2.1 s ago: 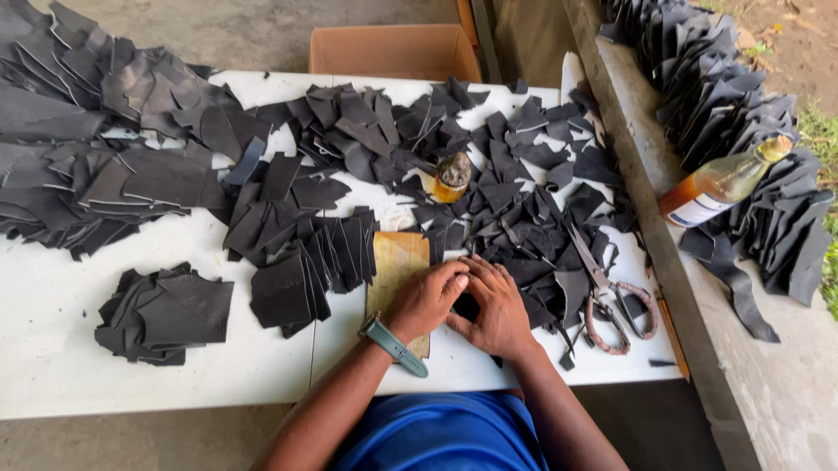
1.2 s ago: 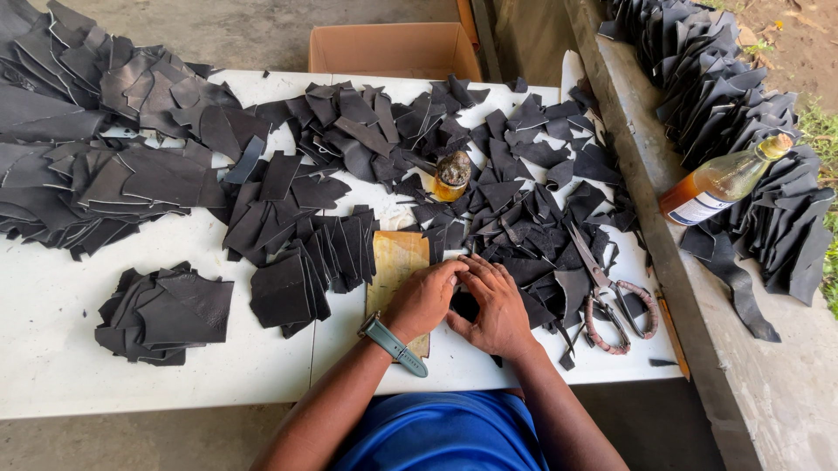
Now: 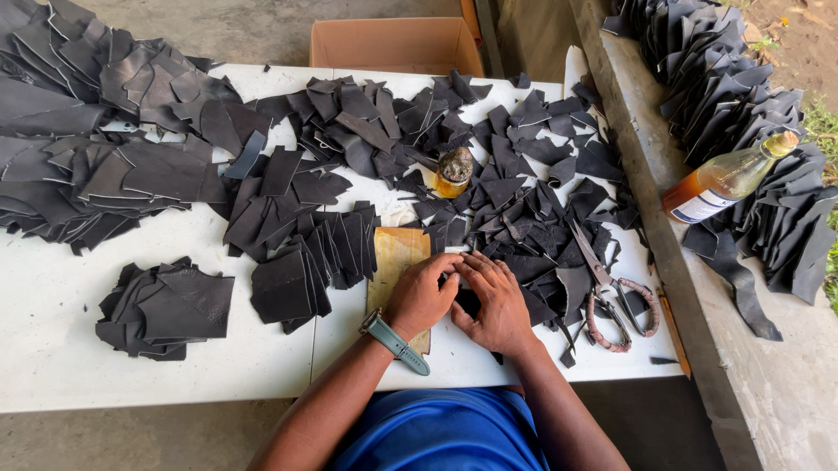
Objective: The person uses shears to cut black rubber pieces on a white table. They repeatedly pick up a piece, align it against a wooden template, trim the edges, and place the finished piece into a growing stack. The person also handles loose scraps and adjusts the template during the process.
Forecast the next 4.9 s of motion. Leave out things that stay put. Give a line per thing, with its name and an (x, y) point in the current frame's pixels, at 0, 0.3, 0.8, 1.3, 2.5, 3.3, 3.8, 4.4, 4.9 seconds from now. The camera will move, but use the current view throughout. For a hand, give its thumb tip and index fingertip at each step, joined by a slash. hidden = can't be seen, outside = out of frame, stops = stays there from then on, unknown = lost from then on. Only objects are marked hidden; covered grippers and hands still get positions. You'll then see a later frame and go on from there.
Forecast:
yellow wooden template: (398, 285) (398, 285) (398, 285) (398, 285) (427, 261) (471, 222) (504, 254) (489, 273) (491, 278)
wide black rubber piece: (189, 306) (189, 306) (189, 306) (189, 306) (179, 297) (200, 289) (472, 258) (472, 267) (474, 273)
left hand: (455, 275)/(459, 257) (455, 275)/(458, 257) (444, 280)/(454, 258) (462, 322)/(461, 275) (224, 306)/(140, 275) (180, 287)/(167, 288) (453, 242)/(449, 244) (449, 254)/(445, 260) (422, 253)/(448, 258)
right hand: (453, 304)/(459, 262) (452, 305)/(459, 263) (453, 306)/(456, 264) (462, 306)/(471, 263) (419, 284)/(459, 229) (494, 213)/(491, 213) (532, 246)/(523, 242) (514, 258)/(503, 250) (502, 277)/(501, 255)

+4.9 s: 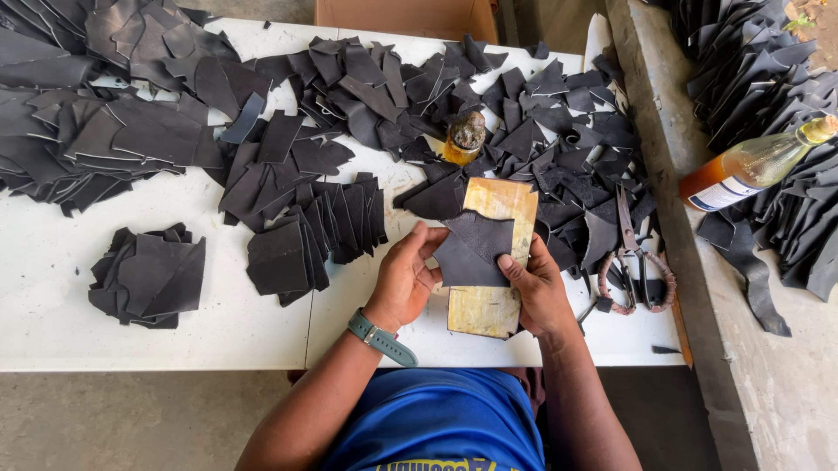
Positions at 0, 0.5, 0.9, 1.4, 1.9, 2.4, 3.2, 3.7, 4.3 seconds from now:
yellow wooden template: (491, 258) (490, 262) (491, 263) (491, 262) (467, 262) (407, 261) (354, 249) (354, 242) (343, 239)
wide black rubber piece: (474, 251) (473, 255) (473, 256) (473, 258) (453, 259) (396, 262) (347, 252) (347, 249) (340, 248)
left hand: (420, 228)/(448, 235) (440, 244)/(440, 247) (428, 240)/(442, 243) (439, 246)/(442, 245) (442, 255)/(449, 249) (386, 254)/(389, 246) (331, 247)/(333, 235) (330, 246)/(329, 230) (321, 247)/(319, 228)
right hand: (504, 257)/(505, 234) (503, 261)/(501, 232) (504, 261)/(500, 234) (506, 259)/(502, 232) (547, 250)/(541, 226) (581, 311)/(580, 302) (464, 270)/(473, 252) (473, 269)/(473, 250) (591, 244)/(592, 211)

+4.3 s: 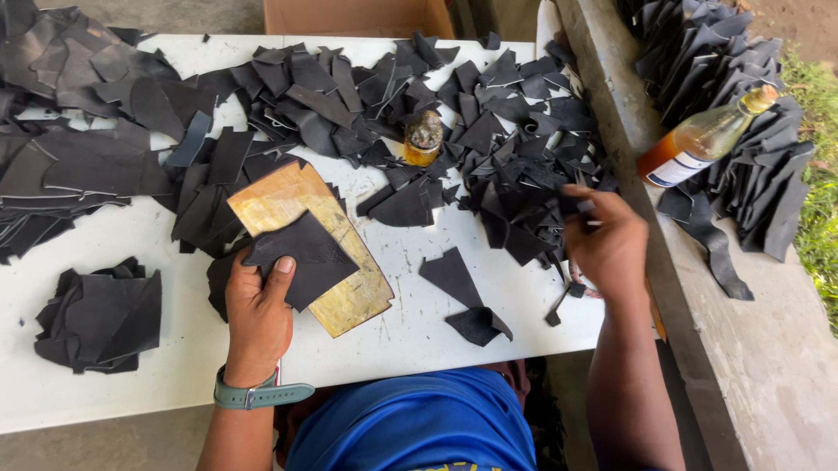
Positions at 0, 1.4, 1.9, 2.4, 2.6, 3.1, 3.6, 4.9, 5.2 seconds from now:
yellow wooden template: (312, 249) (339, 262) (306, 263) (277, 287) (280, 292) (259, 284) (330, 276) (330, 263) (314, 259)
wide black rubber piece: (306, 259) (326, 268) (297, 271) (269, 298) (274, 301) (253, 293) (321, 287) (320, 273) (305, 273)
handful of black rubber scraps: (309, 92) (309, 92) (309, 92) (308, 72) (313, 74) outside (540, 159) (491, 234) (504, 227)
left hand: (288, 260)/(284, 241) (313, 264)/(313, 252) (276, 269)/(273, 253) (248, 298)/(238, 289) (254, 301)/(240, 289) (236, 289)/(226, 273) (307, 286)/(301, 266) (302, 271)/(298, 257) (290, 269)/(281, 255)
right hand: (560, 227)/(558, 194) (520, 293)/(519, 277) (436, 139)/(448, 83) (281, 94)/(320, 36) (300, 106)/(325, 46) (319, 36)/outside (519, 189)/(541, 120) (464, 200)/(471, 186) (500, 227)/(513, 205)

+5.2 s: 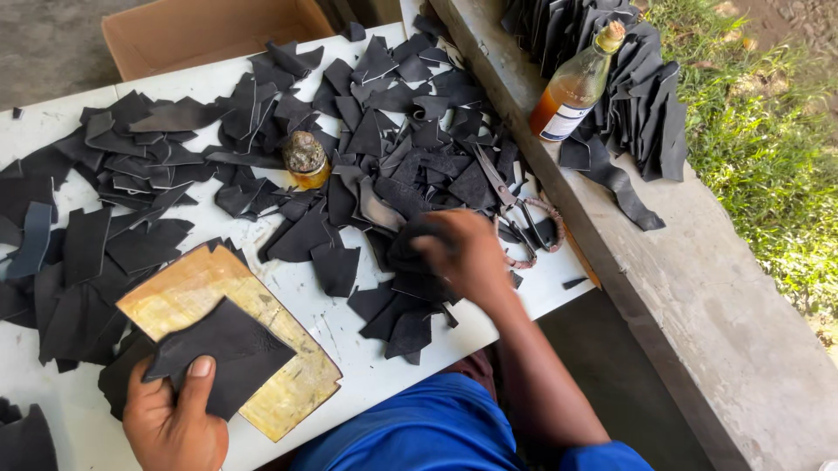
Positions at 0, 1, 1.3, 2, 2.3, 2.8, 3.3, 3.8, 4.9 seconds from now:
yellow wooden template: (232, 338) (245, 335) (257, 335) (267, 336) (275, 312) (319, 319) (333, 312) (336, 313) (330, 309)
wide black rubber piece: (225, 356) (236, 348) (246, 345) (258, 348) (264, 318) (302, 321) (318, 315) (320, 318) (314, 314)
triangular black rubber scrap: hidden hidden hidden (368, 139) (391, 135) (358, 300) (358, 291) (362, 292) (379, 282)
left hand: (205, 360)/(192, 346) (218, 354)/(207, 338) (226, 351)/(220, 335) (235, 352)/(231, 345) (247, 318)/(240, 305) (290, 317)/(286, 302) (305, 313)/(299, 296) (307, 315)/(301, 300) (297, 314)/(295, 296)
right hand: (420, 244)/(428, 218) (421, 246)/(422, 221) (431, 188)/(432, 177) (400, 178)/(394, 158) (420, 162)/(433, 153) (381, 281)/(364, 236) (378, 295)/(376, 256) (382, 295)/(375, 265) (405, 282)/(404, 272)

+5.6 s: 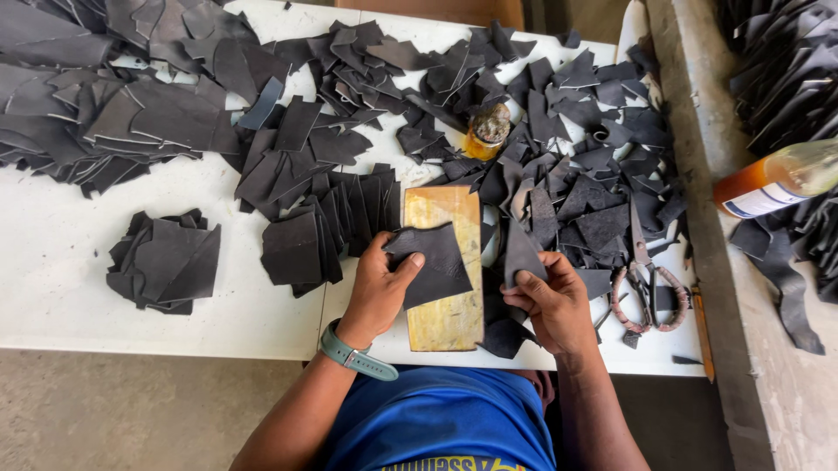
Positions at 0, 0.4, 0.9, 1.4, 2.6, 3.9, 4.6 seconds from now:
yellow wooden template: (443, 268) (427, 267) (409, 279) (408, 276) (414, 279) (403, 275) (430, 285)
wide black rubber piece: (429, 264) (414, 263) (398, 275) (398, 271) (402, 274) (392, 270) (415, 279)
triangular black rubber scrap: (521, 255) (543, 254) (604, 255) (604, 255) (604, 255) hidden hidden
four-sided black rubber scrap: hidden hidden hidden hidden (578, 284) (602, 270) (602, 270)
notched black rubber scrap: hidden hidden hidden hidden (501, 316) (491, 324) (496, 273)
left hand: (422, 256)/(419, 243) (407, 258)/(400, 247) (390, 266)/(385, 256) (389, 264)/(384, 254) (395, 265)/(390, 255) (383, 263)/(380, 253) (411, 271)/(406, 261)
right hand: (523, 273)/(529, 261) (558, 266)/(561, 243) (613, 274)/(620, 263) (563, 277)/(583, 274) (583, 303)/(586, 276) (523, 312)/(514, 301) (513, 284)/(511, 269)

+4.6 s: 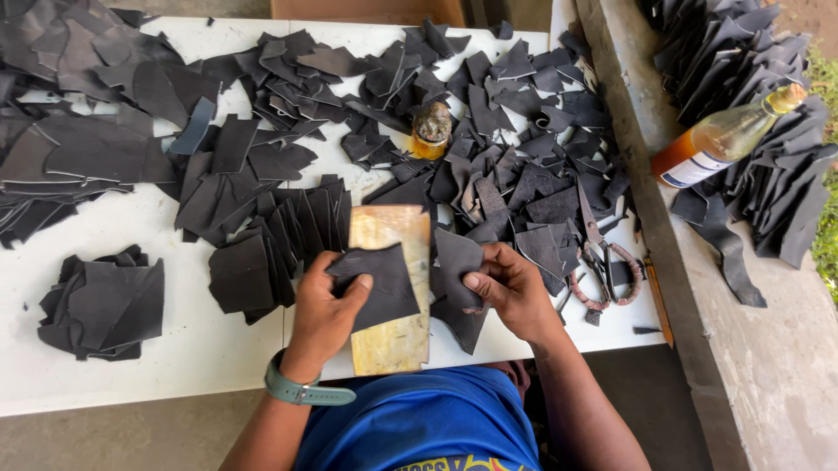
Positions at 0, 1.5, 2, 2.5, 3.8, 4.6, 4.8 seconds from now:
yellow wooden template: (390, 289) (334, 265) (352, 270) (359, 272) (383, 268) (388, 271) (389, 276)
wide black rubber piece: (375, 285) (322, 266) (338, 270) (344, 272) (368, 266) (372, 269) (373, 275)
notched black rubber scrap: (456, 268) (432, 238) (428, 240) (475, 222) (441, 246) (427, 248) (427, 252)
left hand: (369, 278)/(364, 268) (311, 261)/(300, 248) (329, 262)/(321, 253) (336, 264)/(329, 257) (360, 258)/(354, 254) (365, 264)/(358, 256) (366, 267)/(360, 258)
right hand: (471, 277)/(468, 263) (438, 276)/(446, 242) (427, 255)/(443, 231) (489, 232)/(501, 216) (445, 277)/(446, 254) (426, 284)/(432, 239) (428, 289)/(433, 243)

